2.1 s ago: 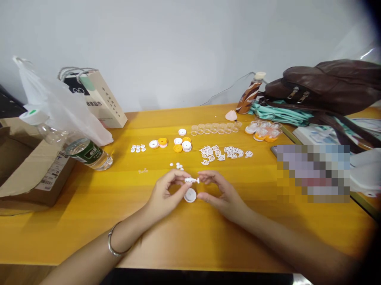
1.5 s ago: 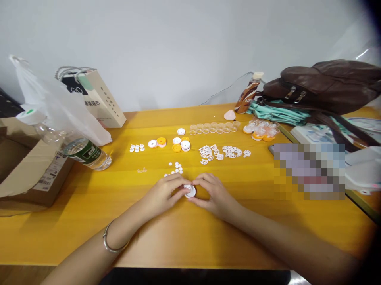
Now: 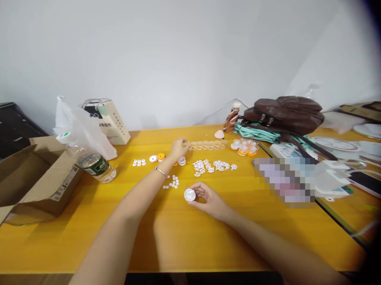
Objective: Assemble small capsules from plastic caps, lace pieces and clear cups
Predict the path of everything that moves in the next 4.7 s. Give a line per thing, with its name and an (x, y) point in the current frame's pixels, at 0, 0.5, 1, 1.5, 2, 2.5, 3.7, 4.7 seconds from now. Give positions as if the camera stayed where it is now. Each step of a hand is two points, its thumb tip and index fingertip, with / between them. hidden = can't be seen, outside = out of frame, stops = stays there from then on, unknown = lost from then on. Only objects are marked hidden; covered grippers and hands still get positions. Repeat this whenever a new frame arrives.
orange and white cap: (190, 196) (182, 184) (182, 189) (181, 192) (181, 193) (184, 193) (179, 199) (178, 197)
white lace basket piece: (189, 193) (179, 182) (179, 188) (178, 189) stops
clear plastic cup: (191, 146) (168, 178) (175, 186) (174, 188) (176, 188) (175, 192) (175, 192) (176, 189)
left hand: (190, 146)/(188, 143) (167, 179)/(166, 171) (175, 192)/(174, 181) (175, 192)/(176, 182) (176, 190)/(176, 185) (177, 192)/(172, 201) (174, 194)/(176, 185) (173, 187)/(180, 180)
right hand: (190, 203)/(190, 191) (183, 190)/(181, 180) (182, 197)/(178, 184) (180, 198)/(177, 187) (180, 199)/(180, 190) (186, 200)/(182, 195) (180, 199)/(178, 195) (181, 196)/(179, 194)

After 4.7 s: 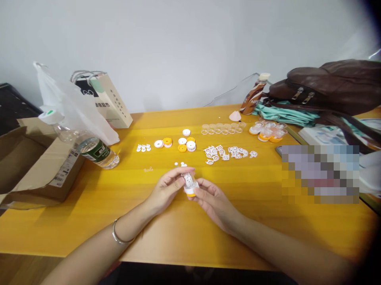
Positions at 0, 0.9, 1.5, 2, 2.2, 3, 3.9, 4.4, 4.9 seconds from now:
orange and white cap: (192, 192) (192, 194) (193, 195) (194, 194) (195, 195) (194, 195) (242, 146) (259, 139) (253, 138)
white lace basket piece: (189, 182) (188, 184) (189, 186) (190, 184) (190, 185) (191, 184) (234, 145) (257, 133) (254, 132)
clear plastic cup: (189, 181) (188, 183) (188, 185) (190, 183) (190, 184) (191, 183) (233, 145) (256, 132) (254, 131)
left hand: (184, 178)/(191, 169) (183, 181)/(187, 164) (188, 184)/(191, 176) (187, 193)/(194, 180) (192, 194)/(196, 186) (191, 191)/(196, 193) (196, 206)/(205, 191) (200, 223)/(210, 207) (201, 223)/(210, 207)
right hand: (194, 189)/(191, 186) (194, 191)/(189, 185) (193, 193)/(192, 191) (195, 196)/(197, 177) (195, 196)/(201, 179) (198, 193)/(204, 188) (228, 148)/(233, 144) (249, 137)/(260, 129) (226, 167)/(232, 170)

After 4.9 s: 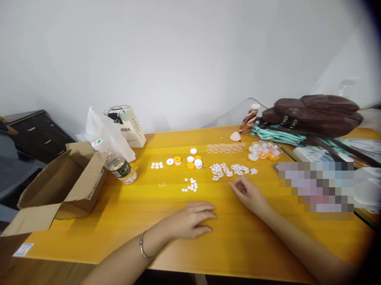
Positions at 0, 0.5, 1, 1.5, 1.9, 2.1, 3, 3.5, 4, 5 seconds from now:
white disc with center hole: (170, 162) (170, 162) (169, 162) (176, 190) (174, 198) (174, 198) (218, 213) (215, 220) (212, 228) (209, 233)
small white stem gear: (152, 167) (152, 167) (152, 167) (152, 167) (151, 167) (151, 167) (204, 216) (207, 223) hidden hidden
left hand: (212, 233)/(218, 219) (155, 167)/(155, 160) (171, 166)/(170, 159) (178, 192)/(177, 185) (157, 172)/(158, 170) (151, 167)/(150, 165) (204, 217)/(204, 217) (200, 223)/(203, 219) (198, 229)/(204, 219) (161, 206)/(163, 198)
right hand: (230, 183)/(236, 186) (221, 195)/(231, 202) (220, 197)/(227, 204) (220, 199)/(228, 207) (221, 198)/(228, 207) (207, 204)/(206, 204) (222, 218)/(219, 219) (219, 224)/(218, 223) (216, 230)/(214, 233) (213, 238)/(208, 227)

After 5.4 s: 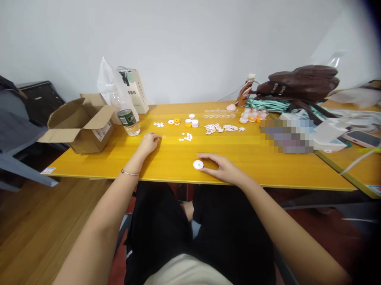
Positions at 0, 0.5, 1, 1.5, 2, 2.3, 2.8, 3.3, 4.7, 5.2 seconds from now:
tiny clear plastic pin: (160, 138) (159, 137) (197, 162) (199, 163) (199, 164) (199, 164) hidden hidden hidden hidden
left hand: (158, 140)/(161, 139) (159, 137)/(161, 138) (197, 163)/(197, 165) (199, 162)/(199, 165) (199, 163)/(199, 165) (199, 163)/(200, 166) (198, 164)/(196, 157) (196, 163)/(197, 159) (195, 173)/(200, 164) (195, 173)/(200, 165)
right hand: (202, 169)/(197, 159) (204, 173)/(198, 159) (204, 170)/(200, 159) (204, 168)/(198, 162) (205, 169)/(198, 168) (204, 170)/(200, 170) (204, 170)/(201, 172) (205, 170)/(200, 172) (204, 170)/(198, 167) (205, 169)/(198, 167)

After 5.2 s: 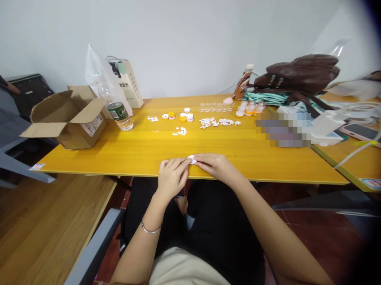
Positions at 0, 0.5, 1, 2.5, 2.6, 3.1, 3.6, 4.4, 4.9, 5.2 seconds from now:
left hand: (187, 167)/(193, 159) (186, 169)/(193, 161) (186, 170)/(194, 162) (178, 173)/(183, 169) (182, 168)/(188, 164) (188, 167)/(191, 165) (187, 168)/(192, 165) (187, 169)/(192, 163) (178, 136)/(177, 134) (175, 135)/(175, 136)

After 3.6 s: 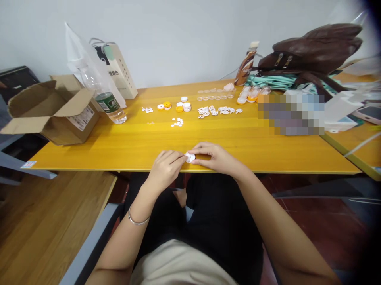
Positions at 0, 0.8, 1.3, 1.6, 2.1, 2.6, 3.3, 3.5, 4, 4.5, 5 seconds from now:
white disc with center hole: (190, 158) (190, 157) (189, 155) (189, 155) (190, 155) (190, 155) (189, 155) (189, 155) (189, 155) (190, 155) (193, 150)
small white round gear: (173, 125) (173, 125) (173, 125) (173, 126) (189, 134) (195, 147) (191, 154) (191, 154) (191, 155) (191, 155) (194, 150)
left hand: (182, 161)/(188, 157) (183, 162)/(188, 155) (174, 127)/(173, 125) (170, 126)/(171, 128) (188, 135)/(188, 135) (193, 152)/(192, 146) (191, 160)/(192, 153) (191, 160)/(192, 152) (191, 160)/(192, 152) (189, 161)/(193, 151) (189, 156)/(194, 145)
right hand: (193, 162)/(186, 155) (193, 161)/(186, 156) (193, 159)/(188, 153) (193, 159)/(188, 153) (198, 147)/(195, 140) (199, 149)/(197, 149) (197, 157)/(191, 157) (198, 158)/(191, 158) (198, 158)/(192, 159) (195, 162)/(191, 152) (195, 157)/(192, 141)

